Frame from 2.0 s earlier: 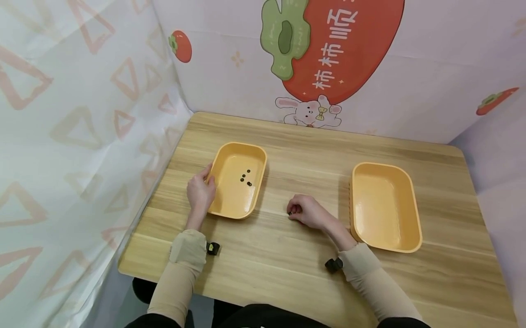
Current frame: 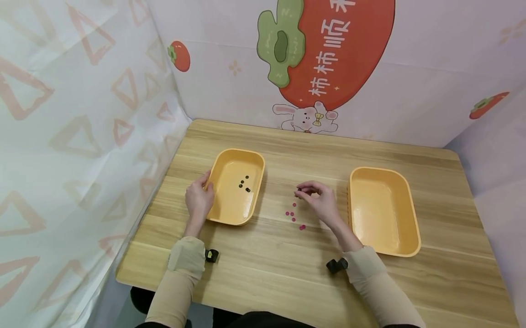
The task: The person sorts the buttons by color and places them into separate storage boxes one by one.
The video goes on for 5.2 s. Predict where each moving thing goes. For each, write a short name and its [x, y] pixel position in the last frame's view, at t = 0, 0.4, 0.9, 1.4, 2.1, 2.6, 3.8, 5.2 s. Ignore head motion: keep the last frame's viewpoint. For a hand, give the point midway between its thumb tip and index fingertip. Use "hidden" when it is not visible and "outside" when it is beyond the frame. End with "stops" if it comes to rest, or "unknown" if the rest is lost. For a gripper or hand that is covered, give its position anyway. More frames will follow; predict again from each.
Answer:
small black button: [298, 190] [289, 178] [264, 171] [243, 169] [247, 185] stops
right hand: [297, 191] [288, 178] [264, 171] [242, 169] [278, 171] [297, 191] [295, 206] [301, 208]

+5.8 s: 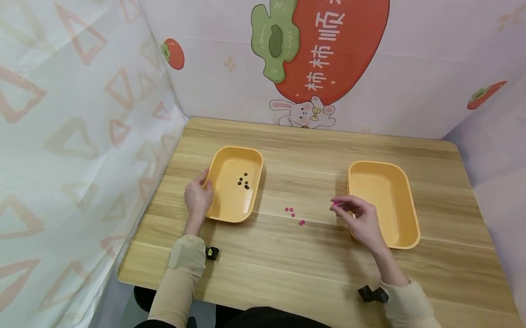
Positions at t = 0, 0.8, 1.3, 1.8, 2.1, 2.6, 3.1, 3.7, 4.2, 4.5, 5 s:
small pink button: [335, 205] [374, 189] [361, 195] stops
small pink button: [302, 222] [302, 222] [302, 222] [302, 222] [302, 222] [302, 222] [303, 221] [303, 221] [304, 221] [305, 220] [302, 211]
right hand: [335, 207] [373, 191] [374, 191] [356, 193] [339, 200] [310, 221] [301, 224] [302, 224] [302, 226] [301, 225] [303, 212]

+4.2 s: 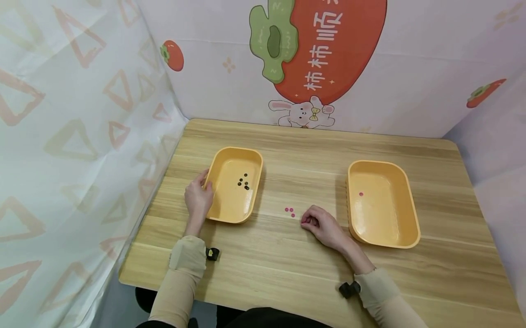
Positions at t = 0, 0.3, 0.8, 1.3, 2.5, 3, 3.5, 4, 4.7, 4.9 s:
small pink button: [304, 220] [305, 220] [302, 211] [304, 210] [308, 204] [309, 205] [327, 203] [376, 187] [371, 195] [371, 195]
right hand: [302, 226] [301, 225] [303, 212] [304, 211] [305, 207] [307, 207] [328, 206] [376, 189] [384, 187] [383, 186]

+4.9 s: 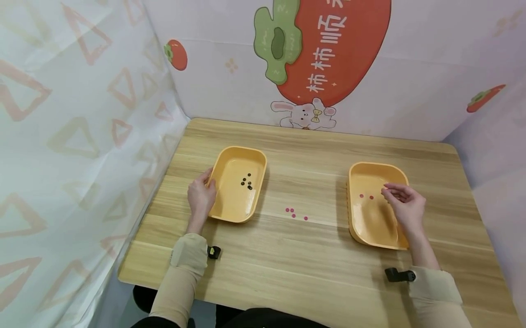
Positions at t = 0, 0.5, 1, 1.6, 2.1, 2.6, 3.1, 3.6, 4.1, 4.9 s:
small pink button: [306, 218] [306, 218] [306, 218] [306, 218] [307, 218] [309, 216] [308, 219] [309, 221] [313, 224] [340, 216]
right hand: [384, 188] [347, 196] [310, 218] [306, 220] [309, 219] [309, 219] [307, 221] [306, 224] [311, 227] [339, 218]

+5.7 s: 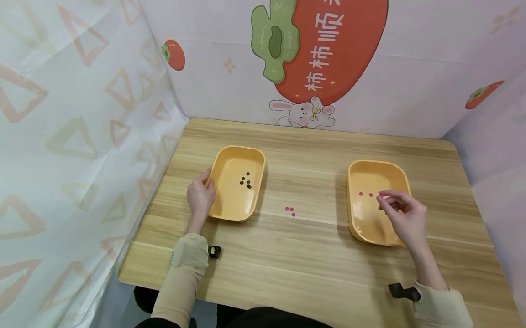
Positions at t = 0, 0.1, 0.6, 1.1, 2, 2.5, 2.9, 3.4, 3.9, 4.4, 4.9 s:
right hand: [382, 197] [383, 197] [385, 194] [375, 193] [317, 209] [299, 212] [293, 212] [285, 209] [286, 213] [289, 213] [290, 215]

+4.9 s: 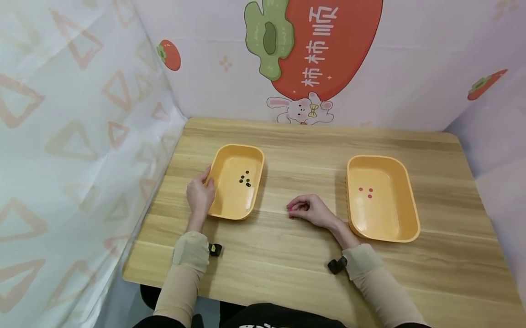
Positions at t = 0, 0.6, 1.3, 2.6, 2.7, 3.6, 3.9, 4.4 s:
small pink button: [289, 209] [289, 206] [313, 202] [370, 196] [373, 196] [388, 195] [376, 202] hidden
right hand: [289, 212] [289, 208] [312, 204] [369, 200] [372, 199] [387, 196] [387, 190] [363, 191]

